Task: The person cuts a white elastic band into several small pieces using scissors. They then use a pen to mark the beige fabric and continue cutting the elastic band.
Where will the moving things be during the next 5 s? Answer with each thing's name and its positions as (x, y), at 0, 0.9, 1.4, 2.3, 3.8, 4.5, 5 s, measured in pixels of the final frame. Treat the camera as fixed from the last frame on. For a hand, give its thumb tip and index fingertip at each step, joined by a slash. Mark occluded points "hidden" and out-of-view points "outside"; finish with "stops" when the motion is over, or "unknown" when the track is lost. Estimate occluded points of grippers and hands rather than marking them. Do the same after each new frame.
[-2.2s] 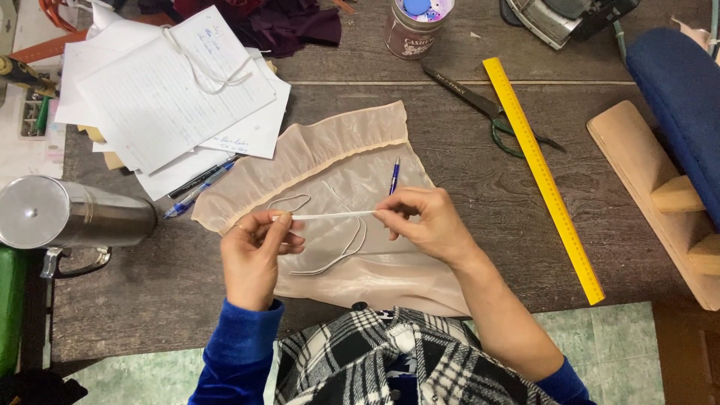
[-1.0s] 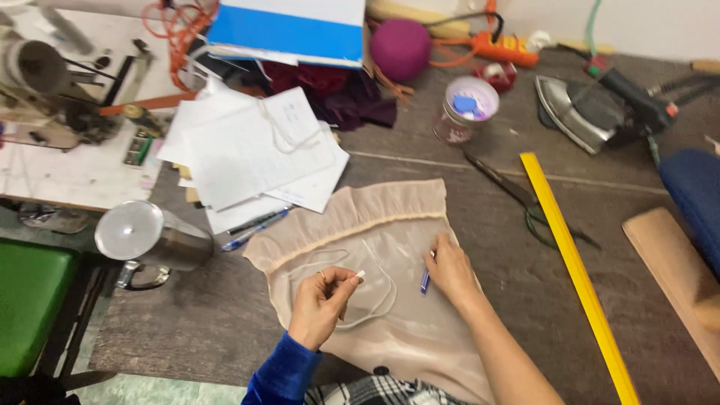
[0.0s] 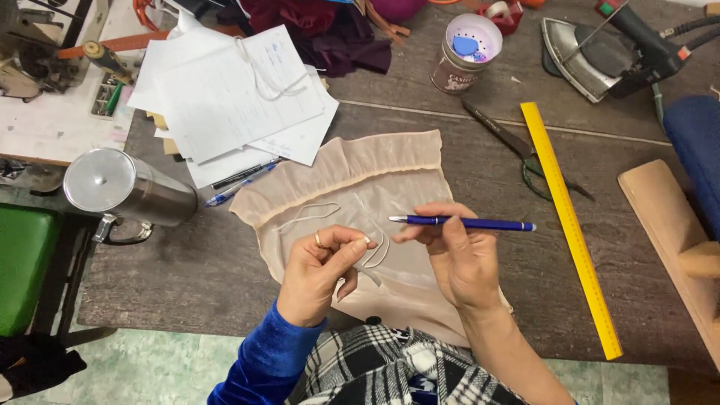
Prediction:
blue pen with silver tip: (464, 223) (461, 237) (461, 239) (460, 240) (445, 226) (445, 228) (430, 237)
white elastic band piece: (367, 241) (377, 254) (378, 255) (378, 256) (315, 198) (311, 180) (311, 180)
white elastic band piece: (379, 250) (379, 250) (379, 250) (379, 250) (379, 250) (381, 226) (397, 235)
left hand: (363, 241)/(367, 239) (373, 250)/(379, 247) (373, 252)/(380, 249) (375, 250)/(381, 247) (327, 207)/(310, 182) (380, 240)/(374, 241) (385, 242)/(382, 240)
right hand: (452, 217)/(418, 211) (424, 239)/(415, 233) (422, 241)/(412, 237) (423, 247)/(412, 247) (425, 218)/(419, 205) (422, 219)/(413, 209) (407, 228)/(401, 218)

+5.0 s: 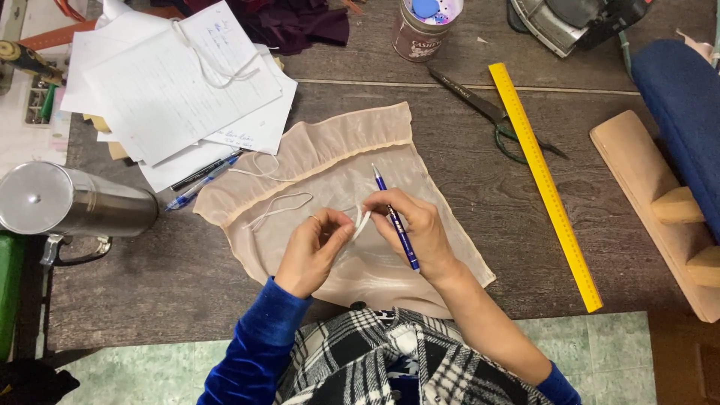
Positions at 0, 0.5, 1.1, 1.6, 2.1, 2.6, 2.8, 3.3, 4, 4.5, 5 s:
blue pen with silver tip: (396, 218) (407, 216) (419, 209) (405, 238) (398, 242) (399, 243) (402, 240) (401, 235) (396, 236) stops
white elastic band piece: (360, 222) (374, 223) (380, 221) (360, 238) (367, 249) (365, 256) (360, 248) (342, 238) stops
left hand: (353, 228)/(351, 226) (377, 240)/(364, 222) (371, 249)/(369, 241) (361, 248)/(357, 250) (358, 253)/(353, 255) (362, 258)/(358, 261) (361, 250)/(358, 252) (353, 240)/(349, 227) (349, 243)/(339, 215) (351, 239)/(346, 223) (351, 240)/(344, 226)
right hand: (372, 212)/(363, 202) (373, 212)/(373, 198) (387, 202)/(385, 192) (366, 245)/(367, 243) (360, 259)/(362, 249) (365, 264)/(363, 250) (365, 255)/(365, 248) (363, 242)/(360, 237) stops

